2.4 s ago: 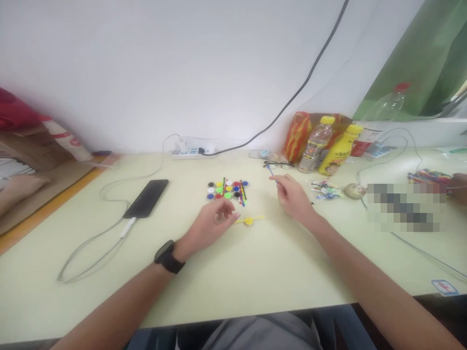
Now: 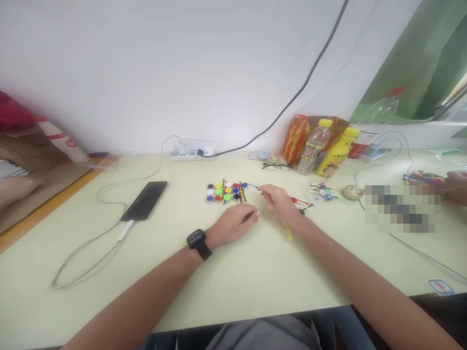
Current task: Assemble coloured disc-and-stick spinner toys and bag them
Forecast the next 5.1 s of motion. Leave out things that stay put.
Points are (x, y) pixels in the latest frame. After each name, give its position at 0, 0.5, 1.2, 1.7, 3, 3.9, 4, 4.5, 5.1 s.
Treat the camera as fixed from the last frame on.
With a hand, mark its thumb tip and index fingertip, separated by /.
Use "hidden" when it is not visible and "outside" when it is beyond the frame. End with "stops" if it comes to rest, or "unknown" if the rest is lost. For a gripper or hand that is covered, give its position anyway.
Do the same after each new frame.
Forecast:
blue arrow stick: (255, 187) (254, 187) (266, 194) (255, 206) (238, 218) (247, 215) (244, 214) (243, 211) (241, 208)
blue disc: (244, 185) (245, 185) (256, 196) (246, 220) (243, 213) (245, 213) (243, 210) (242, 207) (240, 204)
left hand: (258, 213)/(255, 223) (259, 217)/(256, 223) (259, 215)/(254, 207) (254, 226)/(249, 220) (246, 221)/(249, 212) (245, 215)/(245, 209) (243, 211)/(243, 203) (240, 210)/(241, 204) (238, 207)/(237, 200)
right hand: (267, 196)/(256, 192) (267, 199)/(252, 195) (276, 196)/(271, 201) (271, 206)/(269, 207) (252, 217)/(251, 217) (256, 202)/(254, 194) (259, 205)/(255, 186) (263, 205)/(272, 231) (262, 197)/(262, 206)

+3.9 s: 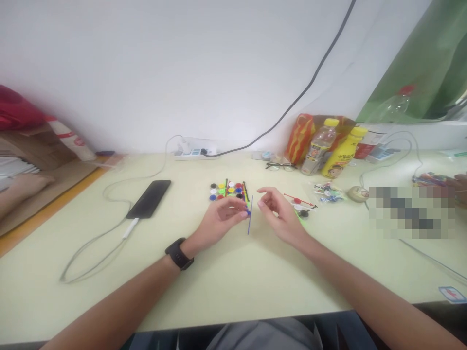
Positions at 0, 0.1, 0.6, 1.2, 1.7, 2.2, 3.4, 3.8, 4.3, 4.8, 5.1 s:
blue disc: (248, 213) (246, 210) (245, 207) (243, 204) (245, 207) (243, 206) (244, 205) (244, 206) (243, 209) (240, 215) (243, 221)
yellow spinner toy: (291, 228) (291, 228) (291, 228) (291, 228) (291, 228) (291, 228) (291, 228) (291, 228) (291, 228) (278, 236) (262, 255)
red spinner toy: (297, 201) (297, 201) (297, 201) (297, 201) (297, 201) (297, 201) (297, 201) (297, 201) (283, 209) (269, 217) (259, 223)
green spinner toy: (296, 213) (296, 213) (296, 213) (296, 213) (296, 213) (296, 213) (296, 213) (296, 213) (296, 213) (275, 220) (253, 240)
black spinner toy: (304, 214) (304, 214) (304, 214) (304, 214) (304, 214) (304, 214) (304, 214) (304, 214) (293, 221) (285, 226) (267, 239)
white spinner toy: (298, 207) (298, 207) (298, 207) (298, 207) (298, 207) (298, 207) (298, 207) (298, 207) (285, 216) (272, 225) (263, 231)
left hand: (248, 215)/(248, 209) (245, 211)/(246, 203) (243, 210)/(244, 204) (240, 207)/(240, 200) (244, 209)/(245, 204) (242, 208)/(243, 202) (242, 207)/(242, 203) (243, 208)/(244, 203) (227, 190)/(244, 206) (250, 215)/(248, 212) (248, 216)/(253, 212)
right hand: (259, 202)/(257, 194) (262, 205)/(258, 186) (266, 205)/(275, 232) (265, 197)/(265, 206) (260, 200)/(260, 205) (262, 206)/(272, 234) (260, 200)/(252, 203) (256, 205)/(261, 222) (283, 189)/(283, 189) (278, 228)/(271, 208) (264, 251)/(256, 217)

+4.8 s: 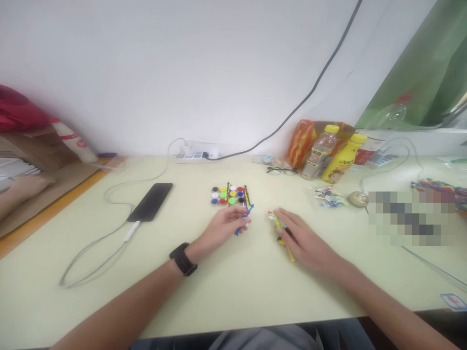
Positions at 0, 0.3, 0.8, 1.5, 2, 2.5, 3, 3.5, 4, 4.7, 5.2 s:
blue arrow stick: (244, 220) (249, 214) (252, 235) (252, 237) (244, 233) stops
blue disc: (244, 220) (246, 226) (250, 235) (250, 238) (244, 235) stops
yellow spinner toy: (282, 241) (267, 261) (262, 255) (249, 251) stops
red spinner toy: (271, 222) (262, 227) (260, 234) stops
green spinner toy: (279, 226) (257, 245) (257, 246) stops
black spinner toy: (287, 231) (270, 244) (277, 246) (277, 251) stops
white spinner toy: (275, 230) (266, 236) (269, 241) stops
clear plastic bag: hidden hidden hidden hidden hidden (284, 152) (261, 158) (216, 142) (216, 142) (206, 128) (232, 127)
left hand: (253, 220)/(251, 217) (251, 220)/(256, 216) (269, 269)/(269, 230) (257, 256)/(268, 235) (253, 230)/(253, 226) (200, 108)/(208, 120) (266, 151)/(260, 146) (199, 124)/(197, 128) (197, 128)/(195, 133) (180, 106)/(184, 120) (233, 116)/(227, 120)
right hand: (280, 233)/(273, 212) (267, 256)/(259, 221) (274, 253)/(263, 227) (270, 265)/(260, 232) (280, 183)/(277, 177) (292, 153)/(290, 150) (265, 143)/(263, 141) (203, 206)/(201, 201) (205, 206)/(206, 199) (194, 208)/(196, 204) (228, 167)/(238, 172)

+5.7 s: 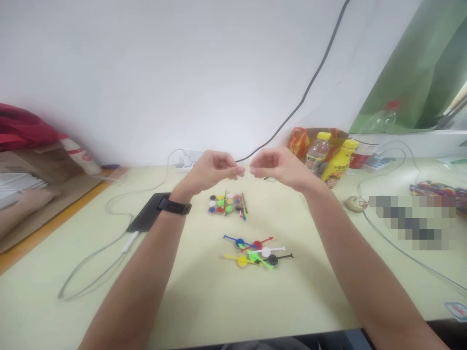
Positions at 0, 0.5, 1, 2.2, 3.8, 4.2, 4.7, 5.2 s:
blue arrow stick: (239, 241) (239, 241) (239, 241) (239, 241) (239, 241) (239, 241) (240, 243) (248, 202)
blue disc: (240, 243) (240, 243) (240, 243) (240, 243) (240, 243) (240, 243) (241, 245) (247, 201)
clear plastic bag: (246, 185) (263, 197) (262, 196) (238, 158) (255, 185) (240, 180) (223, 188) (226, 193)
left hand: (247, 173)/(238, 175) (242, 183)/(238, 184) (228, 185)/(229, 181) (222, 153)/(219, 155) (257, 200)/(266, 169) (238, 196)/(235, 171) (228, 189)/(229, 170) (227, 187)/(234, 179)
right hand: (250, 173)/(254, 170) (254, 177)/(255, 172) (265, 194)/(250, 175) (267, 144)/(264, 156) unknown

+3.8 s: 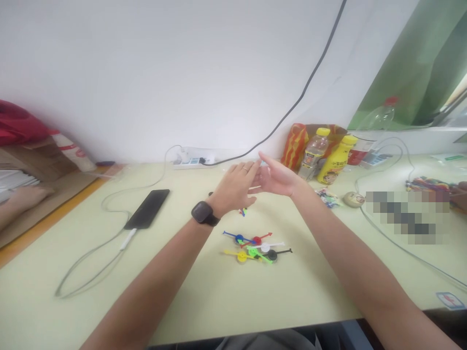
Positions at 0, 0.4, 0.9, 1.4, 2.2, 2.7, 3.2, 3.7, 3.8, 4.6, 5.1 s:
blue arrow stick: (238, 237) (238, 237) (239, 239) (247, 198) (245, 182) (221, 199) (220, 199) (220, 199) (220, 200) (224, 199) hidden
blue disc: (239, 239) (239, 239) (240, 241) (246, 197) (242, 184) (221, 199) (220, 199) (220, 199) (220, 200) (224, 199) hidden
red spinner toy: (257, 240) (257, 240) (257, 240) (257, 240) (257, 240) (257, 240) (261, 227) (278, 164) (276, 163) (253, 175) (245, 186)
clear plastic bag: (253, 181) (238, 176) (222, 185) (225, 189) (228, 194) (225, 195) (224, 195) (223, 196) (224, 197) (229, 196) (232, 195)
left hand: (256, 197)/(264, 165) (236, 193)/(233, 167) (227, 186)/(227, 166) (226, 183)/(233, 175) (237, 183)/(249, 181) (234, 186)/(242, 184) (235, 186)/(244, 182) (236, 187)/(246, 182) (237, 188)/(247, 182) (246, 188)/(255, 182) (246, 187)/(258, 183)

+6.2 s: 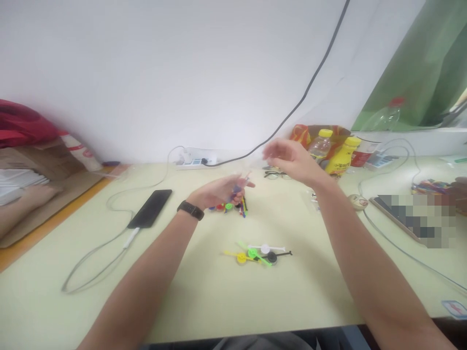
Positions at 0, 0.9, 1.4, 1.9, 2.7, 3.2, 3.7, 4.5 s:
red spinner toy: (232, 197) (216, 191) (229, 201) (228, 203) (227, 203) (230, 203) (225, 200) (222, 195)
green spinner toy: (252, 254) (242, 245) (246, 164) (235, 193) (231, 193) (241, 199) (235, 203) (213, 193)
clear plastic bag: (235, 191) (219, 184) (236, 201) (234, 202) (233, 202) (236, 203) (239, 206) (221, 195)
left hand: (243, 174)/(252, 188) (213, 187)/(215, 190) (237, 207)/(235, 202) (239, 211)/(236, 202) (237, 208)/(236, 201) (240, 212)/(239, 204) (233, 203)/(233, 196) (224, 193)/(227, 191)
right hand: (271, 163)/(266, 158) (234, 239)/(231, 239) (253, 152)/(255, 152) (239, 180)/(236, 183) (237, 178)/(236, 181) (236, 184)/(239, 190) (240, 181)/(239, 182) (252, 235)/(254, 229)

